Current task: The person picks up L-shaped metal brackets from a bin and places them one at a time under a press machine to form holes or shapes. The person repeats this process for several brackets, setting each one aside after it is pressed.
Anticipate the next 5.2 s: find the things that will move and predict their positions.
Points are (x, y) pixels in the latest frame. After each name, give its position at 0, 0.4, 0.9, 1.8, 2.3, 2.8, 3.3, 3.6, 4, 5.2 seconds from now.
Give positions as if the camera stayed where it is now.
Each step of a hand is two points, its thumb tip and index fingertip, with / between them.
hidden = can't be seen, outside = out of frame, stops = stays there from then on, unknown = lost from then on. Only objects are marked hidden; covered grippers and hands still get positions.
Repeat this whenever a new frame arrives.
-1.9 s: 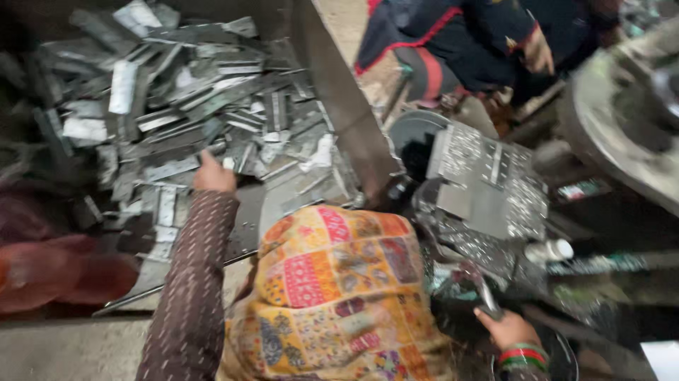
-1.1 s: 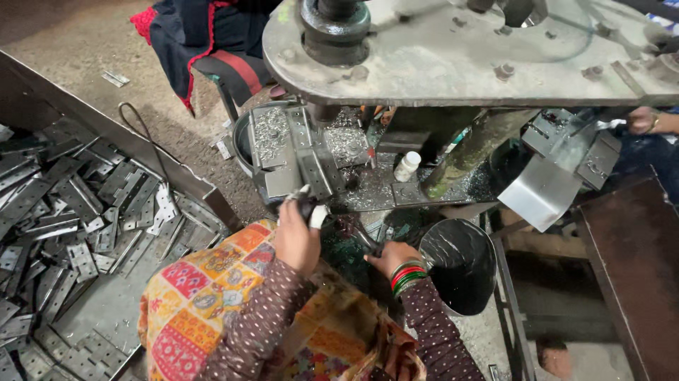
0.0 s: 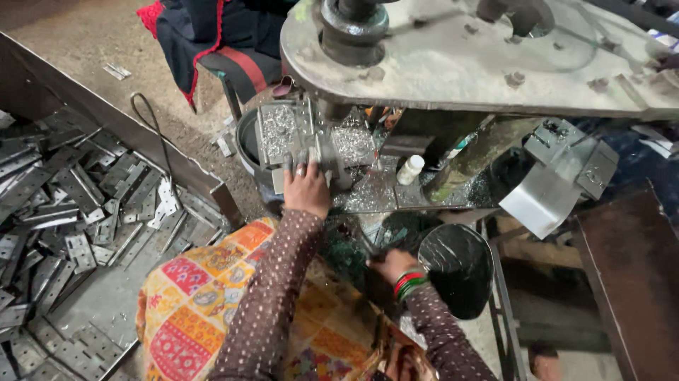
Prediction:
perforated steel bracket 1: (310, 115) (304, 110) (300, 106) hidden hidden hidden hidden hidden hidden hidden
perforated steel bracket 2: (315, 152) (313, 143) (310, 139) (309, 129) hidden hidden hidden hidden hidden hidden
perforated steel bracket 3: hidden hidden hidden hidden (347, 178) (321, 170) (317, 157) (317, 150) (312, 144) (311, 125)
left hand: (323, 178)/(320, 173) (320, 165)/(316, 169) (309, 163)/(309, 168) (311, 154)/(312, 151) (335, 197)/(337, 186) (323, 187)/(314, 166) (328, 180)/(317, 168) (331, 176)/(319, 173) (320, 173)/(316, 169) (317, 159)/(315, 156)

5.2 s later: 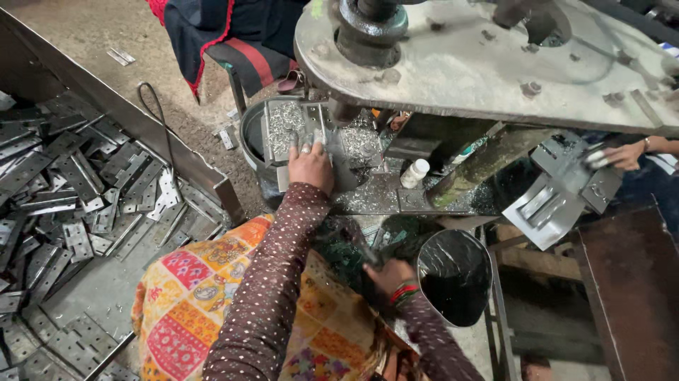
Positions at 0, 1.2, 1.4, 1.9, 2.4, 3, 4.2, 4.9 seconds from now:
metal press lever handle: (368, 253) (389, 239) (390, 243) (376, 248) (374, 249) (376, 249) (373, 257) (371, 257)
perforated steel bracket 4: hidden outside (84, 276) (322, 172) (327, 168) (326, 153) (326, 135) (322, 124)
left hand: (324, 159)/(322, 156) outside (59, 294)/(51, 284) (325, 180)/(323, 167) (345, 205)/(337, 189) (335, 182)/(328, 161) (328, 156)/(325, 153) (321, 157)/(322, 159)
right hand: (367, 270)/(385, 275) (384, 255)/(401, 253) (386, 260)/(404, 256) (373, 264)/(396, 266) (371, 264)/(392, 264) (374, 263)/(392, 263) (370, 269)/(387, 272) (368, 270)/(384, 270)

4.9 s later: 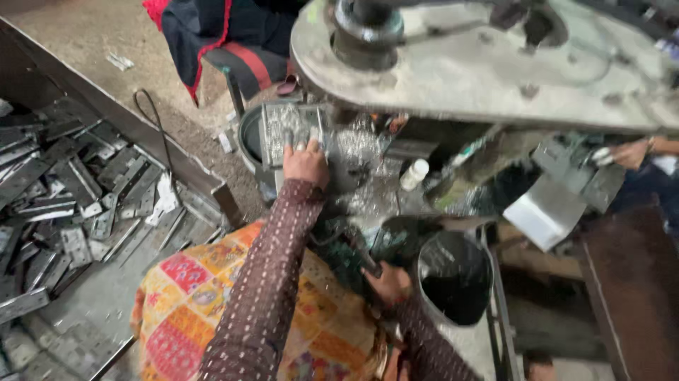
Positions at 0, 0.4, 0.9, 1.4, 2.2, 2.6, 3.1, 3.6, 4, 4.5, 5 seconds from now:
metal press lever handle: (367, 259) (371, 249) (372, 246) (371, 248) (375, 251) (368, 264) (371, 259) (371, 262) (385, 249) (397, 247) (391, 242)
perforated steel bracket 5: hidden (331, 168) (330, 154) (330, 178) (325, 156) (321, 151) (321, 135) stops
perforated steel bracket 6: hidden hidden hidden hidden hidden hidden hidden hidden hidden outside (7, 291)
left hand: (317, 159)/(317, 162) (337, 194)/(334, 176) (332, 169)/(331, 166) (337, 202)/(325, 188) (329, 180)/(323, 170) (329, 172)/(323, 173) (323, 166)/(322, 161) (331, 160)/(326, 160) (257, 190)/(257, 178) outside (5, 308)/outside
right hand: (364, 272)/(380, 272) (371, 266)/(391, 271) (371, 263)/(394, 268) (367, 262)/(390, 265) (374, 267)/(390, 269) (362, 273)/(379, 274) (368, 268)/(384, 270) (366, 272)/(382, 272) (381, 263)/(404, 265) (382, 256)/(403, 261) (385, 259)/(402, 258)

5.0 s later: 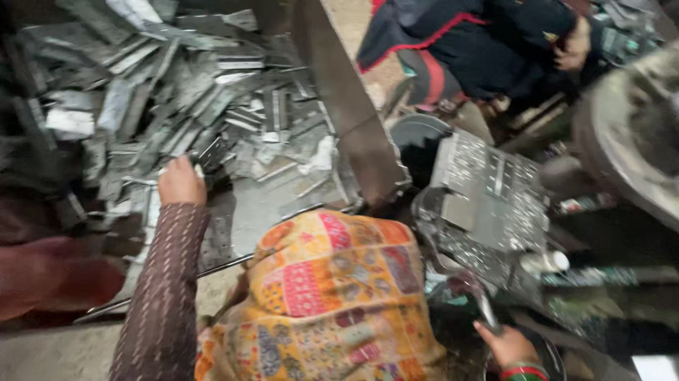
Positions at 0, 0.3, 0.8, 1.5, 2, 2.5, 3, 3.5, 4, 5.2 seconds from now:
metal press lever handle: (487, 311) (480, 312) (480, 313) (477, 315) (478, 308) (471, 313) (473, 311) (471, 312) (475, 312) (483, 307)
perforated steel bracket 5: (499, 175) (499, 175) (499, 175) (499, 175) (499, 175) (504, 171) (508, 168) (506, 159) hidden hidden
perforated steel bracket 6: (204, 159) (318, 167) (513, 235) (489, 223) (491, 218) (487, 206) (492, 202) (492, 190) (498, 182) hidden
left hand: (196, 170)/(187, 164) (306, 177)/(302, 160) (487, 266)/(502, 249) (493, 255)/(485, 234) (498, 250)/(486, 225) (480, 229)/(478, 214) (485, 227)/(480, 219) (483, 216)/(480, 208) (489, 211)/(486, 204) (488, 258)/(498, 243)
right hand: (475, 323)/(488, 332) (470, 323)/(484, 335) (471, 325)/(487, 344) (469, 327)/(487, 348) (468, 320)/(485, 339) (462, 324)/(476, 339) (466, 327)/(484, 342) (462, 324)/(478, 337) (466, 327)/(483, 345) (477, 322)/(490, 333)

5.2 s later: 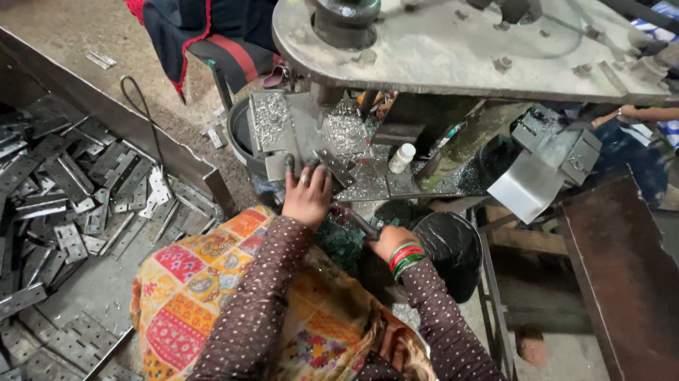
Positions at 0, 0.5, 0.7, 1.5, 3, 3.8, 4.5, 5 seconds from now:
metal press lever handle: (365, 226) (365, 228) (365, 230) (365, 232) (362, 248) (369, 238) (376, 231) (379, 232)
perforated steel bracket 7: (334, 168) (289, 147) (297, 148) (314, 148) (310, 135) (311, 123) (304, 120) (304, 120)
left hand: (326, 191)/(326, 173) (328, 160)/(313, 149) (308, 163)/(283, 164) (318, 169)/(312, 164) (314, 162)/(310, 156) (317, 163)/(316, 156) (229, 180)/(237, 166) outside
right hand: (365, 242)/(383, 242) (362, 244)/(384, 247) (364, 243)/(380, 245) (364, 246)/(382, 247) (357, 256)/(374, 256) (367, 253)/(382, 256) (376, 249)/(394, 242) (375, 250)/(391, 243)

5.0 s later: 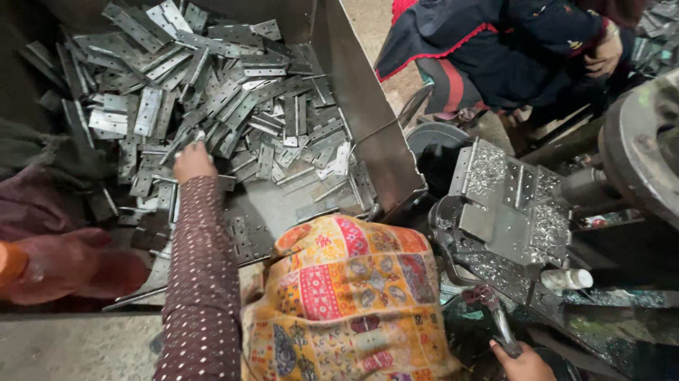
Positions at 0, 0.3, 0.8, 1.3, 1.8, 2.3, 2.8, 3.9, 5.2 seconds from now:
metal press lever handle: (503, 328) (510, 333) (499, 329) (497, 332) (472, 331) (476, 333) (475, 331) (503, 321) (486, 332)
perforated steel bracket 7: (519, 185) (519, 185) (519, 185) (529, 182) (533, 179) (532, 170) (533, 160) hidden hidden
perforated steel bracket 8: (186, 143) (240, 144) (522, 238) (513, 218) (517, 215) (519, 207) (523, 197) hidden hidden
perforated steel bracket 9: hidden hidden hidden hidden hidden hidden hidden (529, 250) (522, 225)
left hand: (211, 162)/(200, 143) (229, 158)/(225, 139) (496, 271)/(508, 264) (510, 250)/(500, 236) (503, 243)/(502, 235) (504, 235)/(502, 229) (509, 217)/(503, 213) (505, 276)/(515, 257) (507, 250)/(507, 239)
right hand: (489, 341)/(506, 346) (500, 346)/(518, 350) (492, 344)/(507, 352) (486, 345)/(503, 357) (462, 337)/(475, 345) (470, 339)/(478, 351) (465, 340)/(478, 355) (495, 337)/(508, 354) (477, 338)/(494, 351)

